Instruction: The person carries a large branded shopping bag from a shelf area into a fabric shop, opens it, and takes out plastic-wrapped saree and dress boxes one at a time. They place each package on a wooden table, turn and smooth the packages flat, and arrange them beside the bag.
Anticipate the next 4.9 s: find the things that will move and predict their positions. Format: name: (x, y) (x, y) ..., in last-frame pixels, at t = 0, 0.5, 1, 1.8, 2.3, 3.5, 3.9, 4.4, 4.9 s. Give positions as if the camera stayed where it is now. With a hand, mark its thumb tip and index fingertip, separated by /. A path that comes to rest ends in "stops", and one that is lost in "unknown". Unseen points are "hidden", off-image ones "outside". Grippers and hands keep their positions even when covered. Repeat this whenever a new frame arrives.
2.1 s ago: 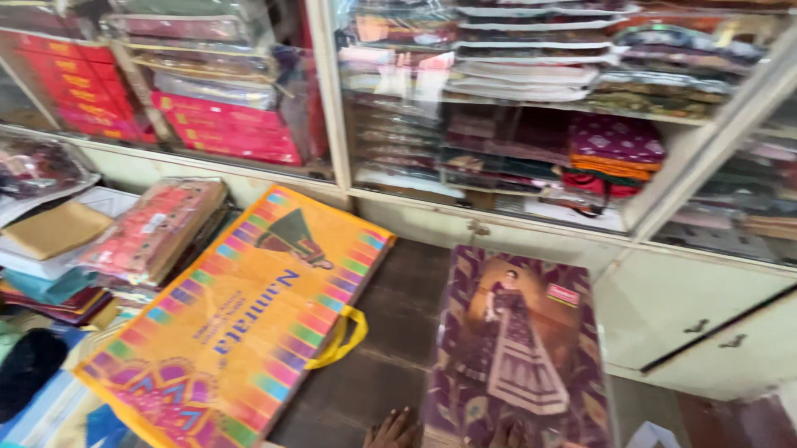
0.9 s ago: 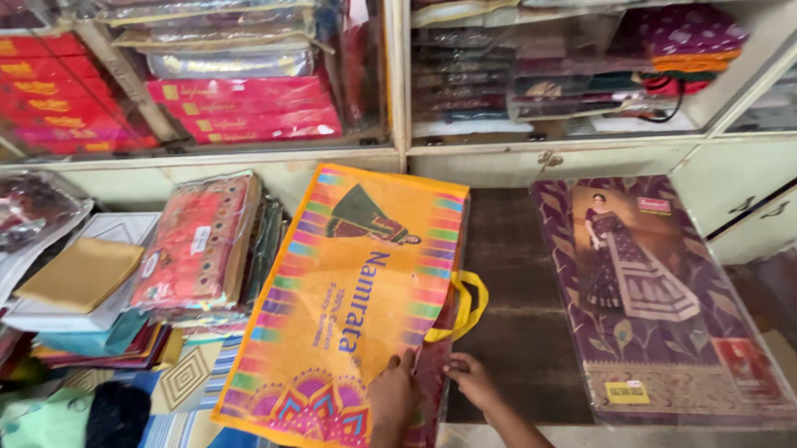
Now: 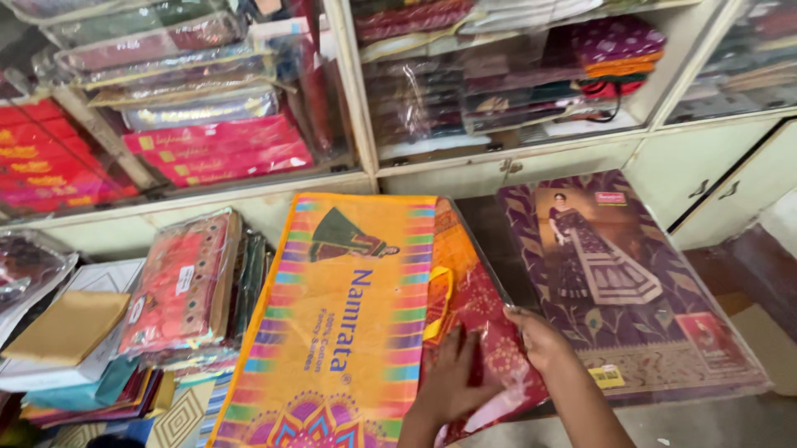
orange and red saree package: (479, 317) (465, 258) (442, 250) (473, 270) (414, 321) (580, 192) (642, 269) (645, 289) (640, 290)
left hand: (509, 390)/(470, 331) (478, 279)/(475, 251) (399, 202)/(395, 188) (344, 342)/(361, 309) (379, 360)/(391, 339) (593, 211)/(561, 188) (602, 268)/(598, 272) (553, 361)/(551, 354) (578, 371)/(579, 363)
right hand: (501, 305)/(496, 304) (563, 204)/(543, 187) (534, 236)/(523, 234) (501, 275)/(480, 269) (519, 335)/(481, 338) (738, 283)/(729, 263) (665, 357)/(651, 346) (604, 330)/(584, 325) (613, 343)/(631, 320)

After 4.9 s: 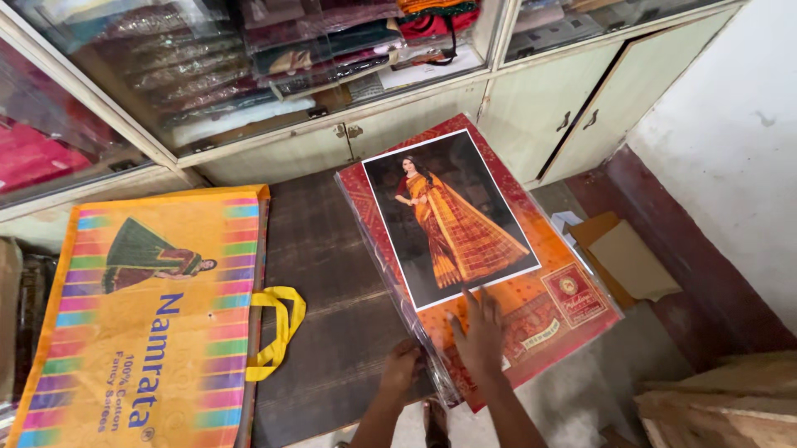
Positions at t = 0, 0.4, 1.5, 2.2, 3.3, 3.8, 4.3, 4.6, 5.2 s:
yellow Namrata shopping bag: (147, 326) (147, 326) (147, 326) (147, 326) (145, 351) (153, 352) (145, 351) (166, 352) (185, 325)
orange and red saree package: (476, 251) (470, 251) (462, 243) stops
navy blue leaf-print saree package: hidden hidden hidden hidden (251, 358) (252, 366) (248, 350) (272, 337) (293, 295)
left hand: (423, 343)/(428, 333) (425, 345)/(429, 343) (401, 330)/(393, 326) (338, 354)/(336, 355) (183, 418)/(184, 405) (198, 413)/(198, 392) (198, 412)/(194, 380) (234, 404)/(229, 359) (317, 329)/(296, 308)
right hand: (449, 312)/(465, 285) (432, 329)/(447, 297) (418, 334)/(427, 296) (398, 356)/(419, 313) (243, 389)/(254, 379) (231, 389)/(246, 390) (250, 346)/(264, 336) (277, 315)/(285, 308) (271, 264)/(275, 266)

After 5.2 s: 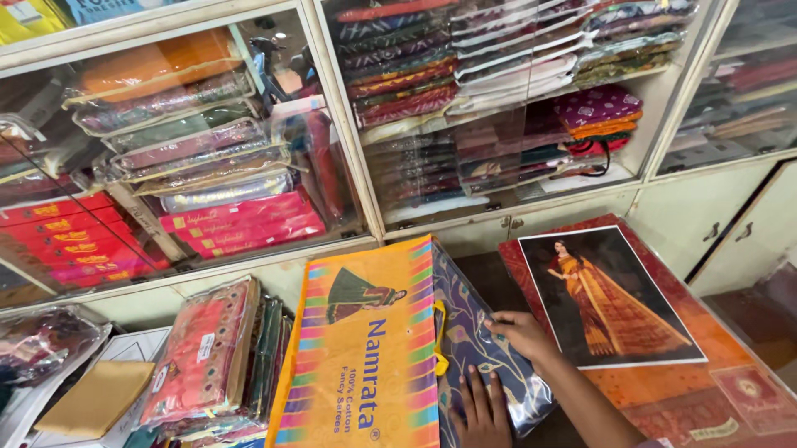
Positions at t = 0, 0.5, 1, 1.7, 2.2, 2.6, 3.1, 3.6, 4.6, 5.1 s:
navy blue leaf-print saree package: (486, 348) (485, 326) (474, 307) (554, 256) (624, 356) (621, 364) (620, 363) (625, 368) (641, 367) (637, 365)
left hand: (498, 388)/(487, 362) (488, 374)/(482, 334) (449, 247)/(446, 249) (508, 340)/(508, 311) (516, 373)/(529, 363) (549, 415)/(541, 408) (551, 421)/(548, 418) (550, 420)/(552, 420) (559, 407)/(560, 395) (573, 414)/(575, 413)
right hand: (476, 317)/(474, 321) (526, 286)/(511, 287) (512, 327)/(506, 310) (622, 240)/(607, 229) (606, 375)/(595, 383) (587, 414)/(575, 429) outside/(591, 401) outside/(584, 401) (569, 388)/(580, 372) (600, 444)/(596, 404)

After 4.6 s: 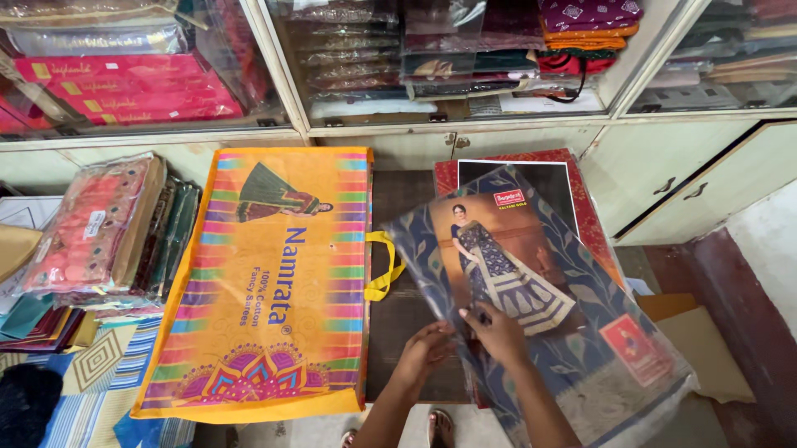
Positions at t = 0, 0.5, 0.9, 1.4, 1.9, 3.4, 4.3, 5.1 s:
navy blue leaf-print saree package: (529, 305) (528, 302) (542, 289) (543, 282) (545, 274) (539, 267) stops
left hand: (440, 330)/(448, 318) (453, 337)/(460, 334) (449, 337)/(460, 333) (451, 341)/(460, 337) (453, 353)/(461, 347) (430, 331)/(430, 326) (371, 361)/(371, 345) (343, 376)/(333, 339)
right hand: (459, 314)/(476, 299) (472, 363)/(481, 330) (469, 324)/(483, 293) (506, 350)/(504, 321) (494, 353)/(502, 324) (461, 347)/(486, 310) (395, 390)/(405, 362) (355, 370)/(366, 348)

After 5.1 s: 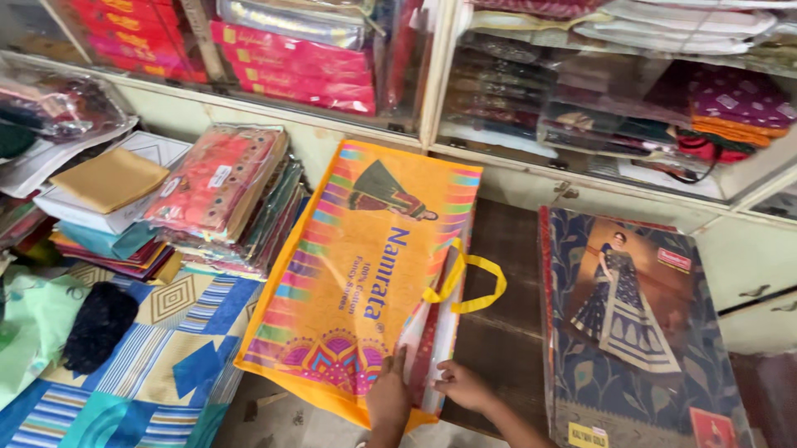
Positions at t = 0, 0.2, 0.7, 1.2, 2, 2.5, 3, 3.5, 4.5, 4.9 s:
yellow Namrata shopping bag: (370, 276) (370, 274) (370, 276) (371, 278) (371, 272) (364, 272) (352, 281) (350, 284) (350, 278) (353, 267)
red dotted saree package: (427, 342) (427, 342) hidden hidden (425, 312) (418, 312) (411, 328) (436, 332) (424, 314) (457, 301)
left hand: (404, 383)/(402, 344) (409, 385)/(405, 348) (420, 398)/(420, 371) (423, 412)/(413, 381) (380, 372)/(387, 335) (373, 368)/(381, 335) (334, 407)/(335, 358) (387, 414)/(396, 379) (374, 373)/(368, 338) (397, 341)/(382, 311)
right hand: (421, 380)/(430, 362) (411, 369)/(423, 362) (419, 371)/(420, 384) (404, 382)/(402, 398) (416, 357)/(415, 370) (412, 316)/(395, 333) (372, 369)/(368, 375) (415, 347)/(433, 338) (403, 325)/(397, 336) (481, 296)/(469, 300)

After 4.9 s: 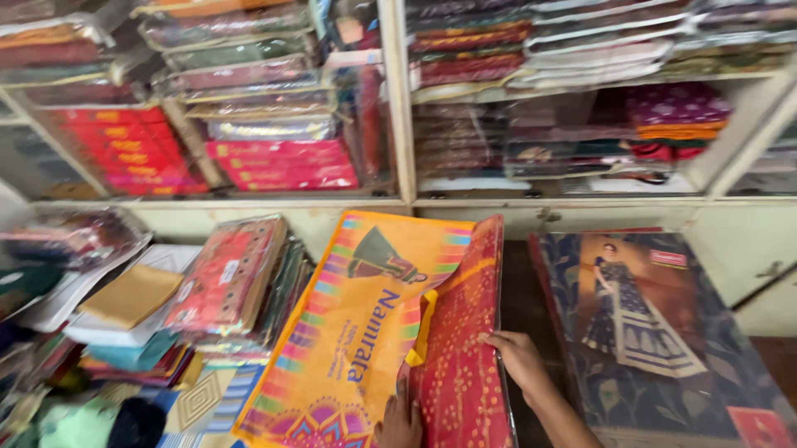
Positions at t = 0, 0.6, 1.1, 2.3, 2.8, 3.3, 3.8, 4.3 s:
yellow Namrata shopping bag: (355, 330) (402, 313) stops
red dotted saree package: (463, 342) (562, 328) (573, 234) (583, 349) (582, 347) (589, 346) (646, 353) (646, 371)
left hand: (419, 396)/(399, 368) (556, 362)/(543, 347) (544, 275)/(615, 280) (542, 373)/(562, 386) (483, 398)/(498, 396) (492, 382)/(499, 376) (584, 418)/(586, 410) (542, 385)/(527, 366)
right hand: (485, 333)/(475, 339) (596, 302)/(590, 309) (597, 310)/(605, 311) (624, 374)/(637, 373) (525, 391)/(513, 390) (555, 378)/(552, 373) (722, 418)/(740, 415) (706, 428)/(722, 394)

